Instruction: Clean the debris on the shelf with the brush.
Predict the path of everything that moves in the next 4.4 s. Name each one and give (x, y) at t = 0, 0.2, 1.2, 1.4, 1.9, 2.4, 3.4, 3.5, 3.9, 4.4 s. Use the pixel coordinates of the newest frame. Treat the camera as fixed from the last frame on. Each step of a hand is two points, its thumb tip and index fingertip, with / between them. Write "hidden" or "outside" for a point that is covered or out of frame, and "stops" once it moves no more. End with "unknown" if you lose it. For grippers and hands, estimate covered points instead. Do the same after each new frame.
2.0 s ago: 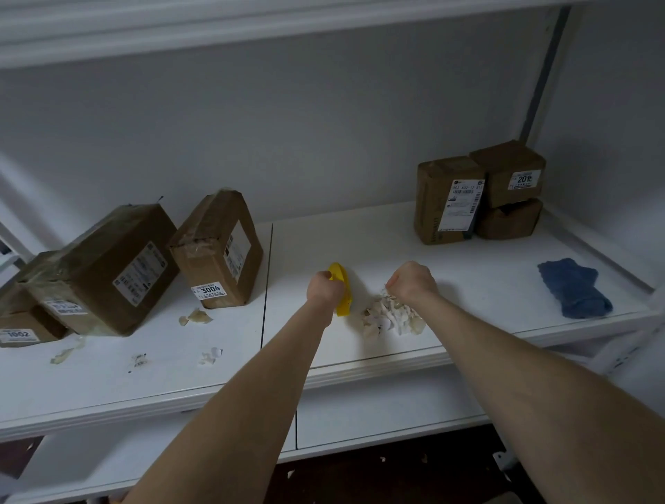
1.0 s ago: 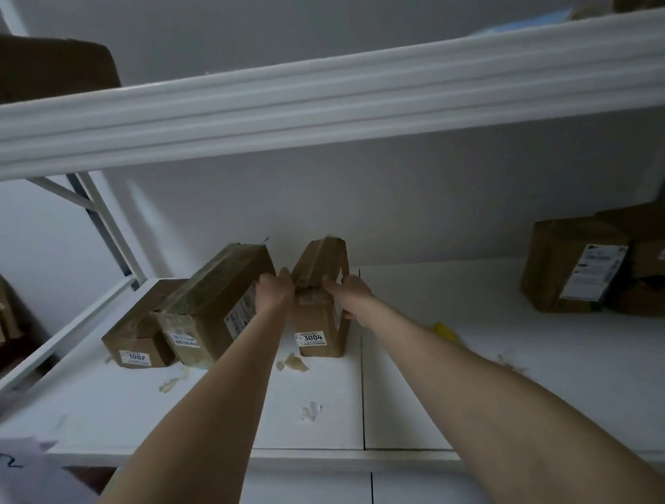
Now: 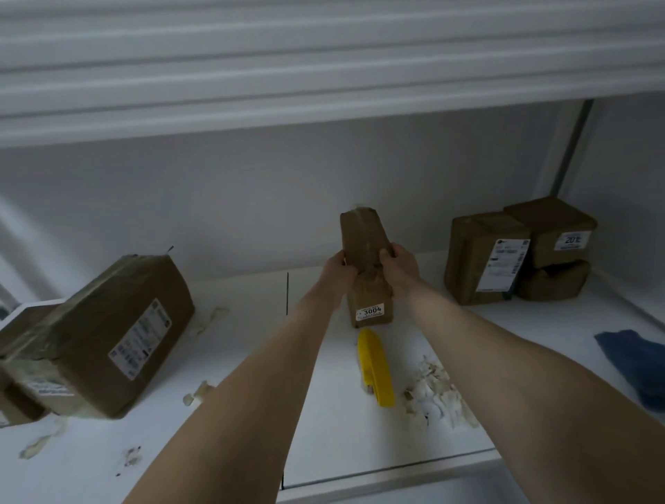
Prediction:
yellow scrub brush: (375, 367) (375, 367) (332, 342) (300, 343) (248, 308) (216, 304) (260, 335) (243, 348) (301, 322) (252, 361)
left hand: (356, 276)/(363, 258) (358, 273)/(366, 256) (262, 346)/(270, 348) (229, 350)/(235, 354) (196, 335)/(205, 334) (182, 336)/(189, 330) (177, 351)/(189, 352) (182, 356)/(194, 359) (196, 346)/(205, 353) (184, 326)/(193, 322)
right hand: (385, 251)/(379, 251) (383, 248)/(382, 249) (330, 325)/(340, 331) (297, 325)/(306, 333) (239, 303)/(251, 313) (202, 305)/(220, 303) (240, 337)/(253, 342) (231, 358)/(241, 361) (287, 318)/(297, 329) (233, 360)/(226, 371)

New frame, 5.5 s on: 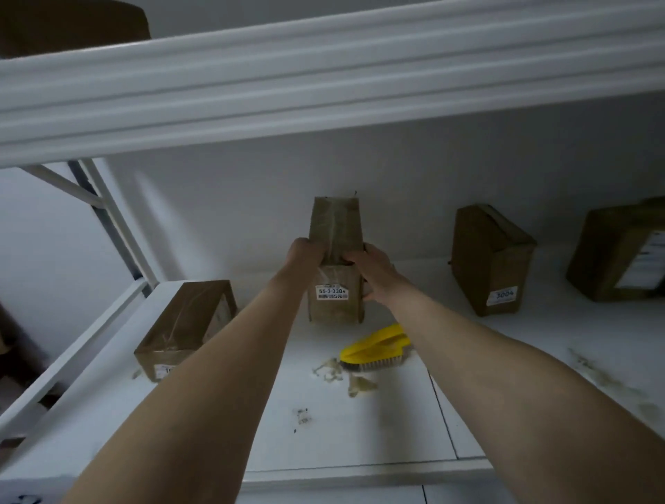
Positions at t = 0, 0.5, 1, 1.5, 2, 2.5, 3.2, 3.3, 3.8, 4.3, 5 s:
yellow scrub brush: (376, 348) (376, 348) (376, 348) (364, 351) (339, 338) (309, 351) (311, 351) (311, 351) (311, 351) (311, 351) (304, 352)
large taped cardboard box: (336, 260) (417, 271) stops
small cardboard box labeled 1002: (187, 327) (187, 327) (187, 327) (187, 327) (187, 327) (187, 327) (197, 312) (216, 288) (340, 275) (346, 284) (352, 288)
left hand: (319, 249)/(322, 254) (406, 276)/(411, 261) (406, 281)/(394, 269) (338, 327)/(336, 324) (306, 329)/(313, 332) (252, 315)/(265, 313) (181, 312)/(178, 320) (203, 291)/(203, 298) (326, 287)/(331, 286) (336, 295)/(336, 295) (284, 335)/(284, 349)
right hand: (341, 257)/(341, 250) (432, 266)/(428, 256) (430, 255)/(431, 242) (386, 336)/(376, 328) (323, 321)/(332, 322) (281, 325)/(297, 318) (183, 313)/(202, 322) (203, 289)/(223, 292) (343, 283)/(353, 283) (351, 291)/(366, 281) (291, 359)/(305, 351)

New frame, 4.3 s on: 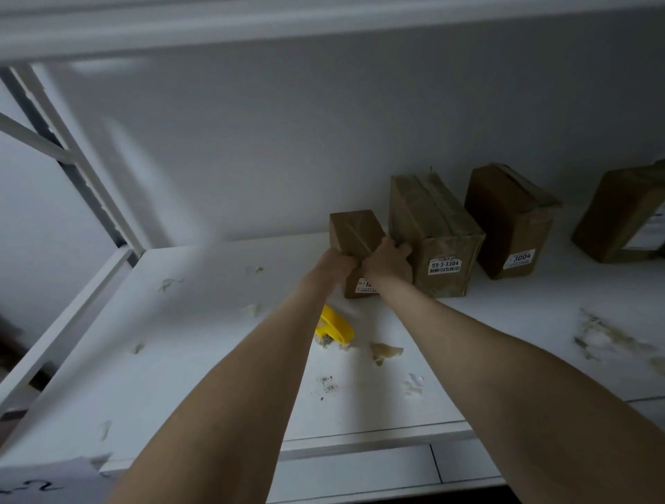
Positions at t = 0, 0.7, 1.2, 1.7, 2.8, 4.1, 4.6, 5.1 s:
yellow scrub brush: (334, 325) (322, 321) (264, 311) (116, 328) (258, 320) (280, 288) (257, 282) (236, 282)
left hand: (354, 260)/(352, 261) (303, 304)/(305, 319) (260, 307)/(267, 311) (119, 349)/(128, 347) (246, 312)/(246, 321) (259, 286)/(278, 287) (247, 282)/(248, 287) (233, 287)/(231, 292)
right hand: (369, 256)/(383, 246) (310, 329)/(322, 319) (288, 300)/(276, 307) (215, 315)/(208, 319) (276, 287)/(275, 289) (315, 267)/(312, 273) (313, 276)/(308, 279) (306, 276)/(299, 283)

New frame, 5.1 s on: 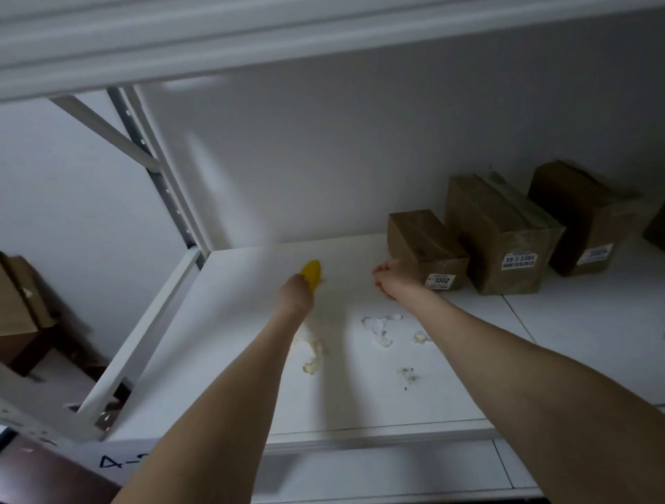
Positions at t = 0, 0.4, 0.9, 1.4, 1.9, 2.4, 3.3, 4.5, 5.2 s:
yellow scrub brush: (310, 277) (310, 315) (270, 345) (275, 333) (302, 310) (366, 315) (358, 279) (328, 327) (302, 331)
left hand: (308, 282)/(303, 288) (296, 312)/(303, 318) (255, 337)/(266, 346) (263, 331)/(276, 339) (287, 309)/(298, 319) (352, 305)/(360, 319) (347, 282)/(352, 296) (312, 328)/(325, 343) (297, 336)/(302, 349)
right hand: (377, 272)/(374, 278) (358, 293)/(353, 300) (366, 312)/(364, 315) (362, 305)/(355, 307) (366, 299)/(360, 302) (385, 301)/(379, 304) (414, 301)/(409, 302) (367, 297)/(362, 306) (364, 321)/(357, 324)

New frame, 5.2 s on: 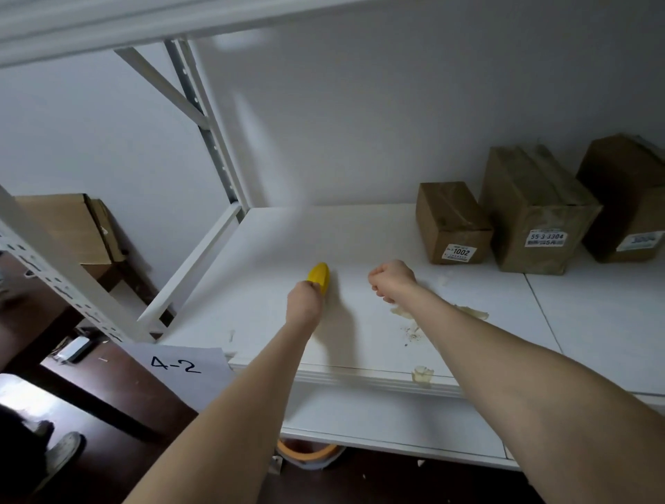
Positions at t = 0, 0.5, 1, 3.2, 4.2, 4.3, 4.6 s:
yellow scrub brush: (318, 281) (298, 265) (306, 264) (250, 315) (419, 285) (417, 271) (426, 277)
left hand: (313, 284)/(317, 297) (293, 273)/(299, 284) (299, 271)/(306, 279) (267, 313)/(276, 311) (405, 279)/(411, 285) (405, 273)/(410, 282) (412, 270)/(415, 278)
right hand: (376, 279)/(370, 281) (351, 296)/(346, 291) (345, 290)/(329, 283) (322, 290)/(316, 295) (473, 278)/(467, 269) (474, 281)/(472, 269) (453, 281)/(452, 270)

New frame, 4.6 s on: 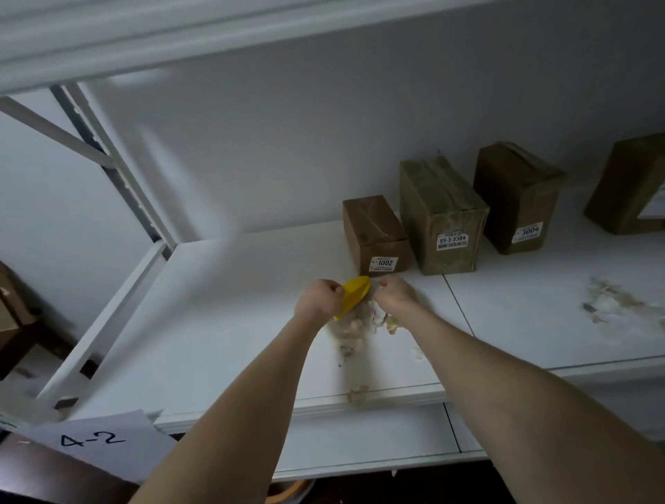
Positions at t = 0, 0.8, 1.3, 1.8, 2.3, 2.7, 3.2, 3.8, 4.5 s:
yellow scrub brush: (352, 294) (326, 265) (313, 251) (351, 306) (374, 309) (313, 318) (344, 323) (346, 360) (368, 316)
paper and tape scraps: (364, 323) (364, 323) (364, 323) (380, 329) (395, 348) (332, 457) stops
right hand: (380, 292)/(379, 282) (327, 245)/(330, 236) (335, 259)/(333, 258) (403, 297)/(402, 288) (422, 311)/(424, 297) (421, 325)/(441, 318) (354, 302)/(375, 292) (338, 333)/(342, 346) (374, 304)/(361, 310)

